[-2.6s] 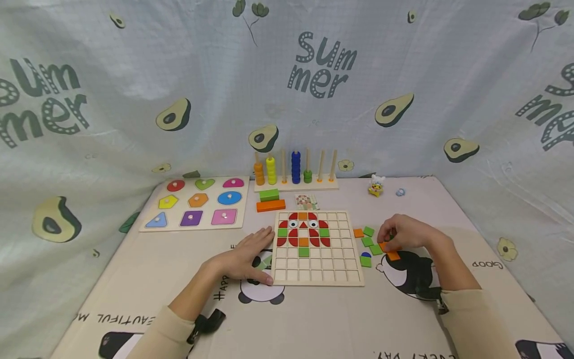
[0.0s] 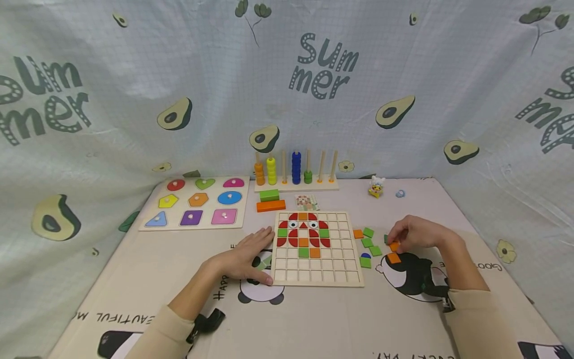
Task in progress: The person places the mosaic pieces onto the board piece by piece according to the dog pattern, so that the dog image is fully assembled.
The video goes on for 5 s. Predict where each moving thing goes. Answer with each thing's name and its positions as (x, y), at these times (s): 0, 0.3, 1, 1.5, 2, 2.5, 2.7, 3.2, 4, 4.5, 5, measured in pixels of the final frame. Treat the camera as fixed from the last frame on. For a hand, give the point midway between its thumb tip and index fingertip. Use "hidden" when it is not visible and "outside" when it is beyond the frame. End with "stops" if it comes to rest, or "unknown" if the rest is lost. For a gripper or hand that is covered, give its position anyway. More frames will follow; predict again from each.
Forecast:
orange square tile: (395, 246) (395, 246) (358, 232) (326, 252) stops
right hand: (388, 248) (388, 247) (353, 233) (321, 251) (320, 251) (324, 252) (325, 257) (372, 230) (360, 232) (379, 234) (376, 233)

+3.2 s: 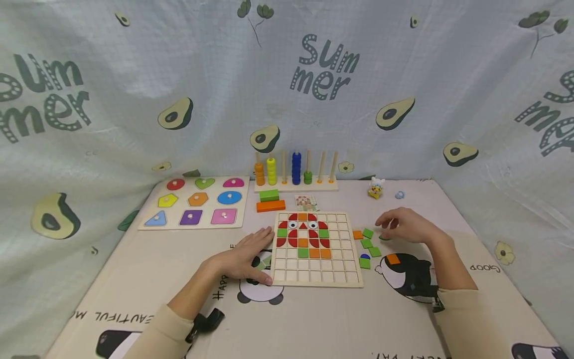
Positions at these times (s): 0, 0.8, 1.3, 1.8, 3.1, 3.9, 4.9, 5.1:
dark green quarter-circle tile: (384, 236) (384, 236) (384, 235) (380, 233) (336, 255) stops
blue semicircle tile: (365, 256) (365, 256) (365, 256) (365, 256) hidden (364, 255) (349, 247) (346, 252)
right hand: (372, 231) (359, 233) (378, 235) (375, 234) (332, 258) (362, 258) (347, 249) (342, 253)

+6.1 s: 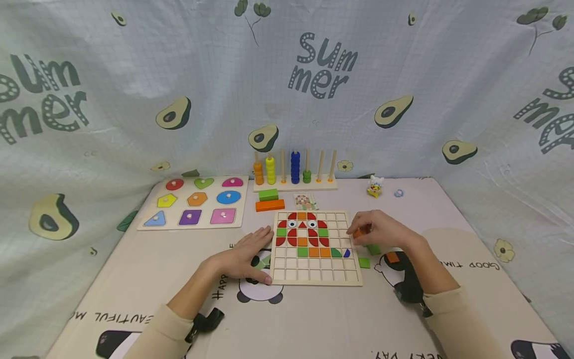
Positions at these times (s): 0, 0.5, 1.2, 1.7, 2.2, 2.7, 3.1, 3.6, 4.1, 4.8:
light green square tile: hidden (368, 234) (371, 233) (326, 239) (301, 261) stops
orange square tile: (356, 233) (356, 233) (356, 233) (356, 233) (356, 233) (356, 233) (356, 233) (357, 232) (346, 228) (314, 262)
right hand: (347, 240) (364, 234) (367, 234) (321, 239) (296, 262) (296, 261) (336, 223) (351, 233) (340, 231) (309, 261)

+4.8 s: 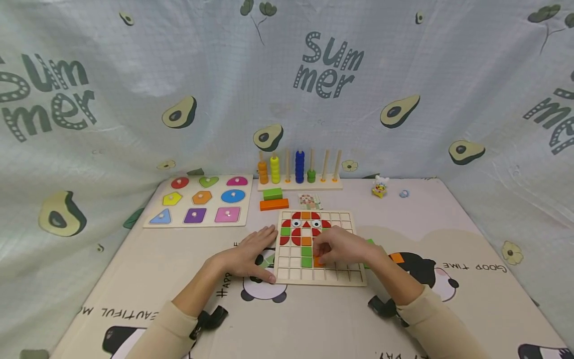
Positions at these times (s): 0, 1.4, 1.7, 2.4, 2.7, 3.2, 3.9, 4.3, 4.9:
orange square tile: (396, 258) (396, 258) (391, 249) (347, 239) (331, 257) (330, 263) stops
light green square tile: (370, 242) (370, 242) (370, 242) (370, 242) (370, 242) (370, 242) (370, 242) (370, 243) (344, 258)
right hand: (313, 260) (389, 258) (386, 249) (343, 238) (327, 256) (324, 262) (360, 232) (363, 244) (341, 254)

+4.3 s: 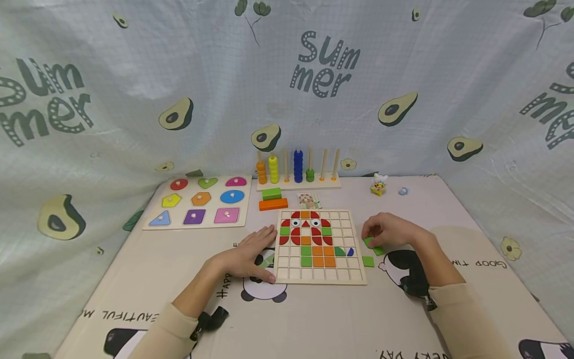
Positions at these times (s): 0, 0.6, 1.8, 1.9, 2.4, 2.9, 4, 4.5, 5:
light green square tile: (369, 241) (343, 257) (342, 262) stops
light green square tile: (378, 250) (378, 250) (378, 250) (378, 250) (380, 252) (347, 239) (307, 273) stops
light green square tile: (368, 261) (368, 261) (368, 261) (368, 261) (368, 261) (368, 261) (368, 261) (368, 261) (367, 249)
right hand: (362, 243) (341, 252) (347, 243) (350, 242) (375, 254) (342, 241) (307, 264) (361, 259) (362, 251)

